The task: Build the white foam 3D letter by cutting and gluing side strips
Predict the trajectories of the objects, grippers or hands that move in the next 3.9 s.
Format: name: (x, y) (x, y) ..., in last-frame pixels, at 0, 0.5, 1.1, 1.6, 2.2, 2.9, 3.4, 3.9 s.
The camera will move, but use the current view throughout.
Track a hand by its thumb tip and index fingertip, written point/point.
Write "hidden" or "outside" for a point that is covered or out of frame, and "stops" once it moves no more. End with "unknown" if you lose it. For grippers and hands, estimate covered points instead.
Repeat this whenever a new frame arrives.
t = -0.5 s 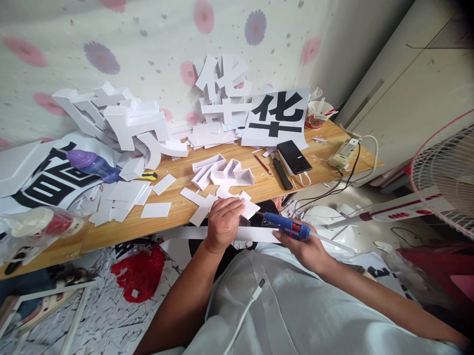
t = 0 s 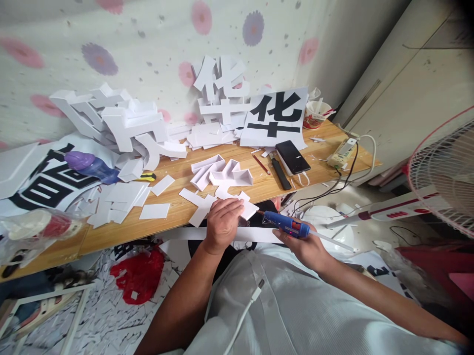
short white foam side strip: (247, 206) (246, 206) (246, 206) (239, 207) (250, 216) stops
right hand: (274, 231)/(286, 238) (275, 229)/(288, 237) (275, 229)/(288, 237) (276, 224)/(283, 228) (272, 227)/(277, 229) (271, 227)/(279, 231) (271, 228)/(278, 232) (271, 230)/(281, 236)

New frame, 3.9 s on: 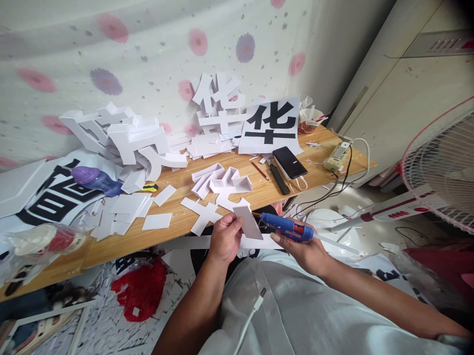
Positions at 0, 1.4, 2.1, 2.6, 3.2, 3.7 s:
short white foam side strip: (247, 222) (240, 217) (240, 217) stops
left hand: (244, 218)/(246, 215) (236, 213)/(239, 208) (235, 212)/(238, 207) (236, 213)/(238, 207) (233, 213)/(236, 207) (232, 212)/(234, 208)
right hand: (271, 235)/(281, 241) (270, 241)/(282, 248) (271, 242)/(284, 249) stops

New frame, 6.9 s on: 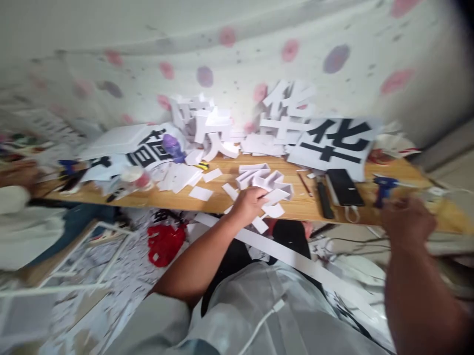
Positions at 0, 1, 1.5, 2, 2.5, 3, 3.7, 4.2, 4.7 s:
short white foam side strip: (271, 196) (280, 190) (280, 190) (282, 190) stops
left hand: (269, 199)/(269, 204) (275, 187)/(279, 187) (273, 186)/(277, 186) (275, 186)/(280, 185) (277, 186)/(281, 185) stops

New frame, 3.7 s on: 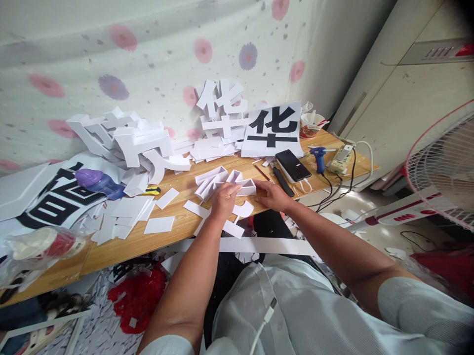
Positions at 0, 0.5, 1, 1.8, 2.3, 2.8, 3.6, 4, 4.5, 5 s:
right hand: (256, 200)/(248, 181) (255, 199)/(249, 182) (255, 192)/(250, 185) (256, 191)/(249, 188) (256, 191)/(249, 187) (256, 190)/(249, 188) (257, 191)/(251, 183) (258, 193)/(254, 194) (258, 193)/(254, 193) (259, 193)/(258, 194)

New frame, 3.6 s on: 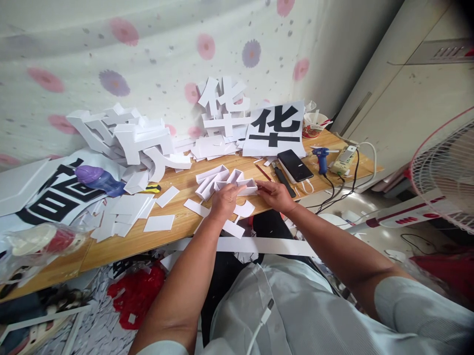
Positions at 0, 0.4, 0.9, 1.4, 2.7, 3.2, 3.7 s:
right hand: (258, 191)/(252, 183) (259, 193)/(255, 194) (259, 193)/(255, 193) (260, 193)/(259, 194) (257, 191)/(255, 190) stops

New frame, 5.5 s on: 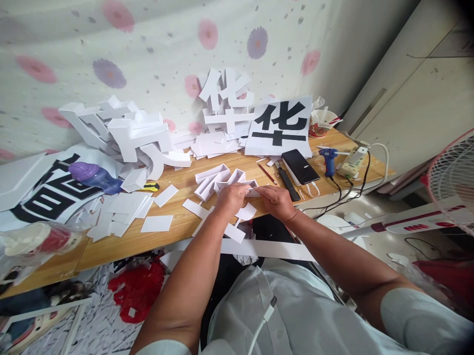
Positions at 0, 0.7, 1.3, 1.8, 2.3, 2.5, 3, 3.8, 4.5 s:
left hand: (248, 190)/(252, 192) (232, 191)/(236, 185) (233, 193)/(236, 187) (235, 192)/(239, 185) (236, 192)/(240, 185) (236, 193)/(240, 185) (236, 194)/(239, 185) (236, 194)/(239, 185) (231, 195)/(240, 185)

